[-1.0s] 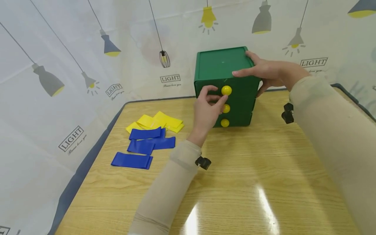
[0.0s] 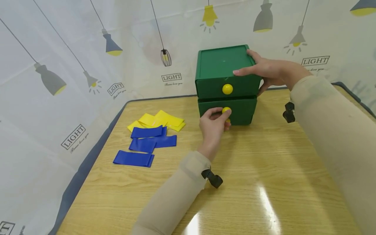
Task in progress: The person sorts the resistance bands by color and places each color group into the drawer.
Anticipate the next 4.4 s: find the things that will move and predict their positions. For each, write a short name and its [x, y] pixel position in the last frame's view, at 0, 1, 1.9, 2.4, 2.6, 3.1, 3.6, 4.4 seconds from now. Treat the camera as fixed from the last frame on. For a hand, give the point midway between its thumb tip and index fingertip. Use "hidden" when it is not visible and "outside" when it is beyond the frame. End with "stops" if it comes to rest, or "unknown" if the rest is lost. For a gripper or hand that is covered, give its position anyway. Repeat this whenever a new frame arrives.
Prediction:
green drawer with yellow knob: [229, 106] [231, 118] stops
blue resistance band: [134, 159] [134, 159] [134, 159] [134, 159] [134, 159] [136, 159] [136, 159] [141, 139]
left hand: [226, 110] [228, 131] [130, 125] [122, 153] [119, 155] [123, 155] [123, 153] [136, 126]

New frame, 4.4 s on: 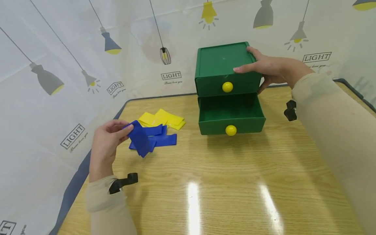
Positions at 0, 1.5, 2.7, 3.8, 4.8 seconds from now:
blue resistance band: [140, 138] [208, 107] stops
left hand: [135, 125] [204, 86] [210, 97] [199, 93] [126, 125]

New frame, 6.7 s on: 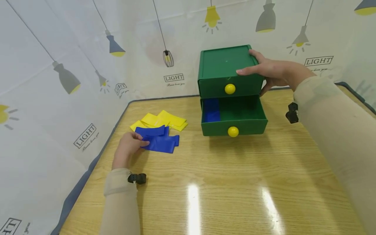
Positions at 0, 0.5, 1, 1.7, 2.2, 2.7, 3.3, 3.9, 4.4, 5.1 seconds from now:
blue resistance band: [160, 144] [161, 144] [165, 134] [193, 116] [220, 115] [229, 109] [229, 111] [230, 119] [229, 112] [230, 111]
left hand: [149, 140] [148, 137] [158, 122] [190, 100] [221, 95] [227, 88] [228, 91] [225, 109] [227, 104] [226, 102]

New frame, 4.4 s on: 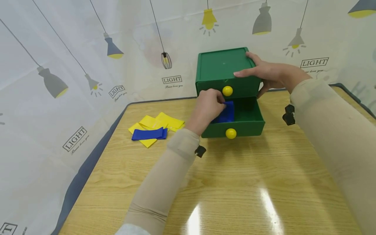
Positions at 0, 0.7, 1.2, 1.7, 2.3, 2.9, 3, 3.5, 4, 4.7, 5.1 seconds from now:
blue resistance band: [226, 113] [227, 111] [225, 114] [226, 117] stops
left hand: [224, 105] [223, 102] [224, 104] [232, 120] [227, 121] [154, 109] [146, 112] [136, 131] [138, 136] stops

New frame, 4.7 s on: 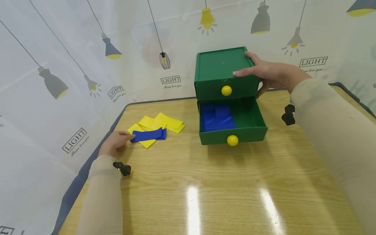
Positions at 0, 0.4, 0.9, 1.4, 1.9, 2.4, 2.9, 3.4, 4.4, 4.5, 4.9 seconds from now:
blue resistance band: [149, 135] [147, 135] [142, 125] [154, 115] [174, 112] [214, 112] [254, 112] [250, 112] [248, 116] [248, 115] [249, 112]
left hand: [137, 137] [135, 136] [135, 115] [149, 99] [173, 92] [216, 89] [256, 86] [249, 88] [247, 105] [247, 105] [245, 98]

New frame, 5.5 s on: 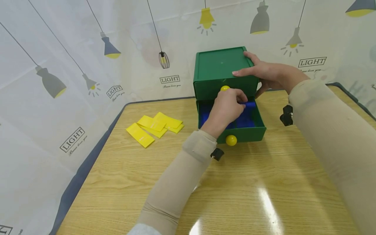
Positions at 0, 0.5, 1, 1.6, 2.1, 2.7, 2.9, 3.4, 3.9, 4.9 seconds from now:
green drawer with yellow knob: [231, 127] [231, 127] [231, 127] [231, 127] [231, 127] [231, 126] [231, 126] [229, 117] [228, 109] [228, 107]
left hand: [244, 104] [243, 106] [245, 106] [242, 102] [231, 133] [230, 141] [231, 139] [229, 129] [225, 113] [223, 110]

